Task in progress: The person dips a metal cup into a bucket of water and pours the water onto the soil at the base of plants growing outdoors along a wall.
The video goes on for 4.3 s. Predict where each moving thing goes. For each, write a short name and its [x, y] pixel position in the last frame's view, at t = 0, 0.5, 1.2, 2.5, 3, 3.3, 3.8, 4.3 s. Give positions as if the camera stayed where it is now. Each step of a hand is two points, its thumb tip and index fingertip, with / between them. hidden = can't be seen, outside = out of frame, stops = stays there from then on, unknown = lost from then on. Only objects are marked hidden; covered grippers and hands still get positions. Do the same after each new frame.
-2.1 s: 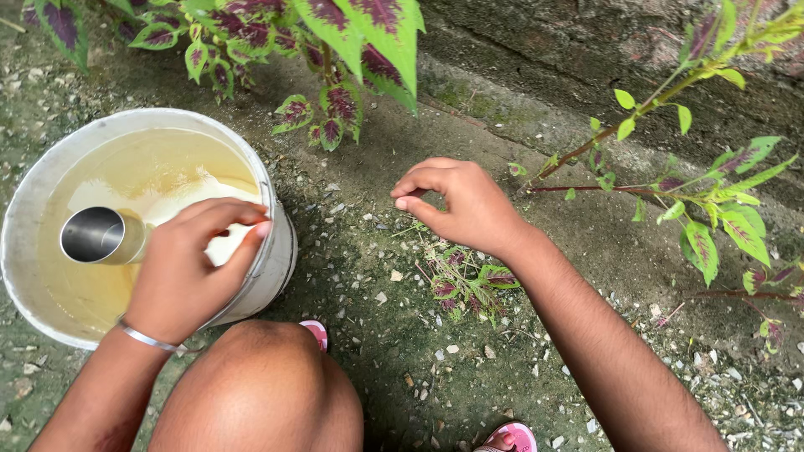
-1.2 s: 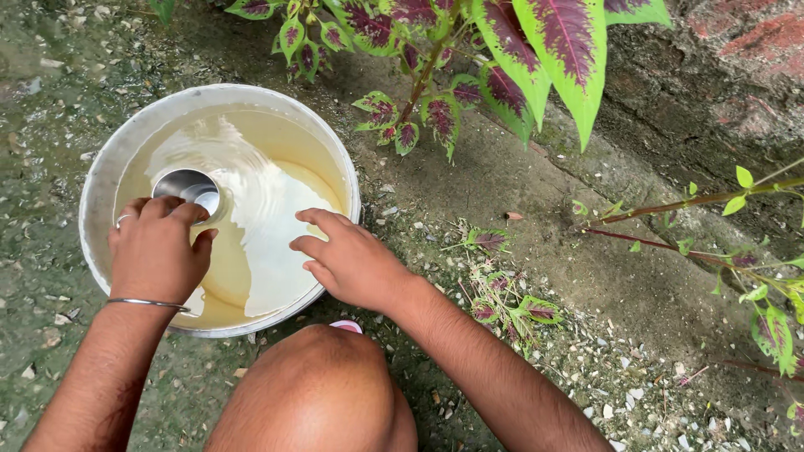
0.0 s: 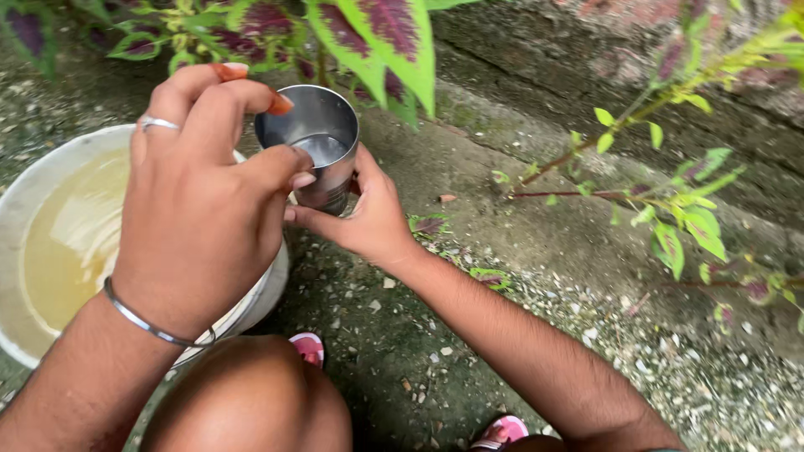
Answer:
stainless steel cup: [313, 148] [544, 204] [545, 220] [530, 213] [532, 210] stops
left hand: [280, 189]/[293, 174] [489, 239]/[487, 209] [461, 330]/[472, 298] [450, 327]/[468, 281] stops
right hand: [293, 218]/[320, 148] [510, 223]/[551, 209] [523, 248]/[555, 234] [512, 240]/[544, 225] [512, 235]/[543, 222] [511, 233]/[543, 219] stops

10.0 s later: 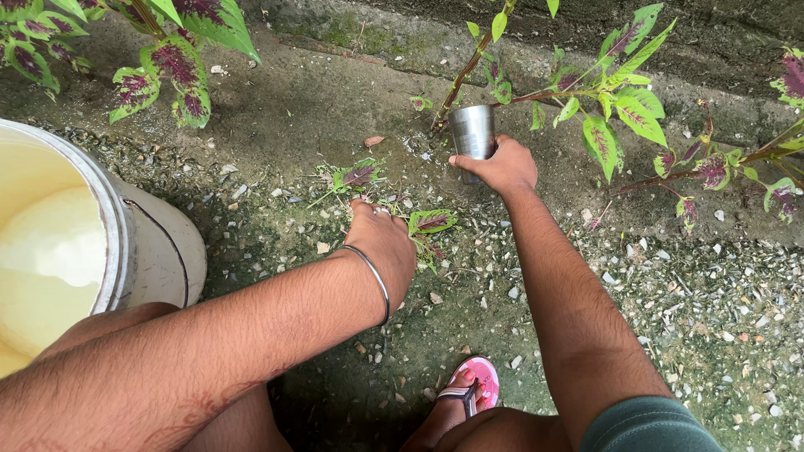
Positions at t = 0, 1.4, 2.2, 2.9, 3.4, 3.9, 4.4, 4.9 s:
left hand: [373, 313]/[388, 248] [376, 200]/[369, 165] [359, 195]/[348, 160] [365, 185]/[356, 153] [368, 186]/[362, 155] [372, 187]/[370, 157] [372, 190]/[368, 161] [371, 196]/[366, 167]

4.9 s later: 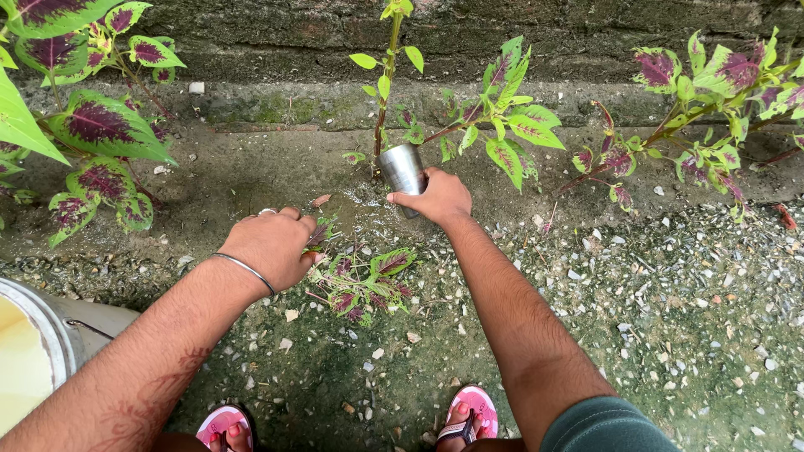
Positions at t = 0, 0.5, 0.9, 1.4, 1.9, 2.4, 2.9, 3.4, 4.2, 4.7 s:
stainless steel cup: [403, 172] [405, 176] [419, 181] [504, 205] [543, 201] [549, 193] [546, 187] [543, 181] [532, 171] [544, 179]
left hand: [312, 261]/[303, 235] [313, 262]/[305, 236] [314, 265]/[309, 237] [360, 281]/[363, 259] [462, 221]/[473, 187] [463, 214]/[470, 181] [461, 209]/[470, 176] [459, 209]/[469, 175] [471, 180]/[480, 143] [482, 185]/[492, 148]
right hand: [390, 202]/[424, 182] [394, 206]/[425, 184] [413, 214]/[438, 186] [492, 235]/[524, 212] [528, 229]/[560, 213] [532, 218]/[564, 206] [527, 208]/[563, 200] [522, 201]/[562, 195] [513, 196]/[547, 185] [525, 200]/[559, 194]

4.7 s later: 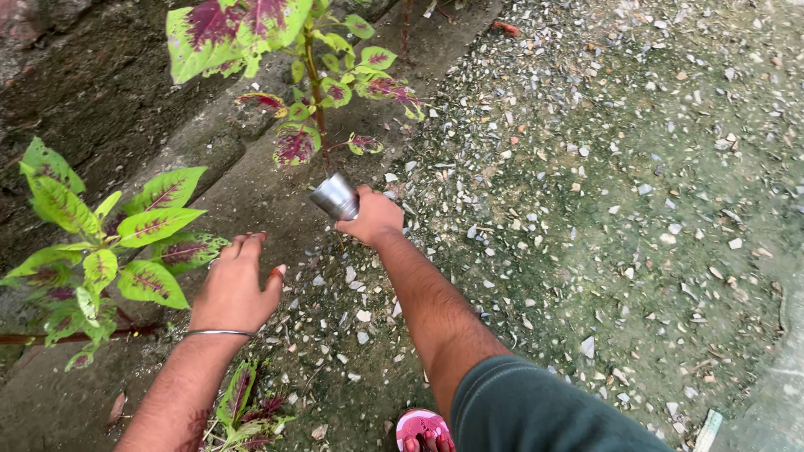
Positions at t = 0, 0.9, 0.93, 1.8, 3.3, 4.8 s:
stainless steel cup: [337, 198] [345, 186] [347, 186] [351, 187] outside outside
left hand: [279, 273]/[258, 234] [284, 295]/[263, 257] [284, 296]/[263, 258] [280, 343]/[259, 308] outside outside
right hand: [338, 229]/[360, 197] [342, 215]/[370, 184] [344, 215]/[372, 184] [348, 214]/[376, 193] outside outside

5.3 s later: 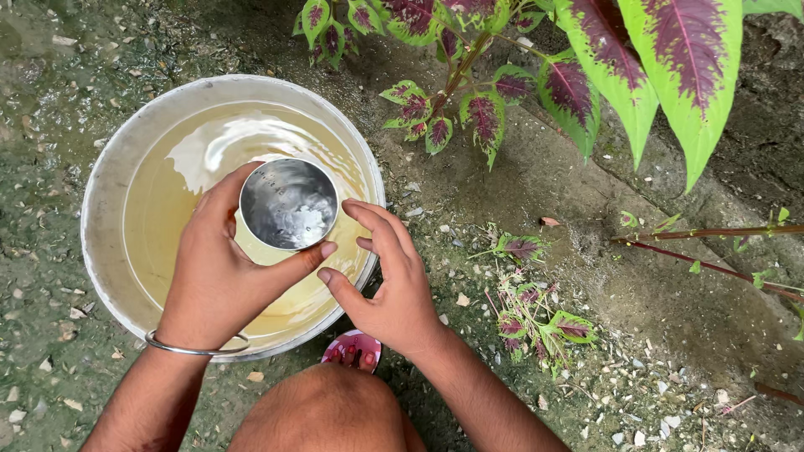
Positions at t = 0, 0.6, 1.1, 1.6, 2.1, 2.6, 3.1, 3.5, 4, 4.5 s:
stainless steel cup: [289, 206] [476, 232] [495, 215] [470, 187] [467, 163] [469, 173] [467, 177] [465, 173] [465, 181] [469, 179]
left hand: [325, 251]/[273, 170] [472, 305]/[443, 216] [483, 314]/[492, 260] [429, 267]/[424, 248] [424, 259]/[422, 241] stops
right hand: [329, 275]/[350, 205] [452, 259]/[488, 233] [481, 236]/[505, 225] [449, 214]/[484, 197] [450, 191]/[491, 173] [450, 202]/[488, 182] [450, 197]/[490, 182] [451, 204]/[490, 180] stops

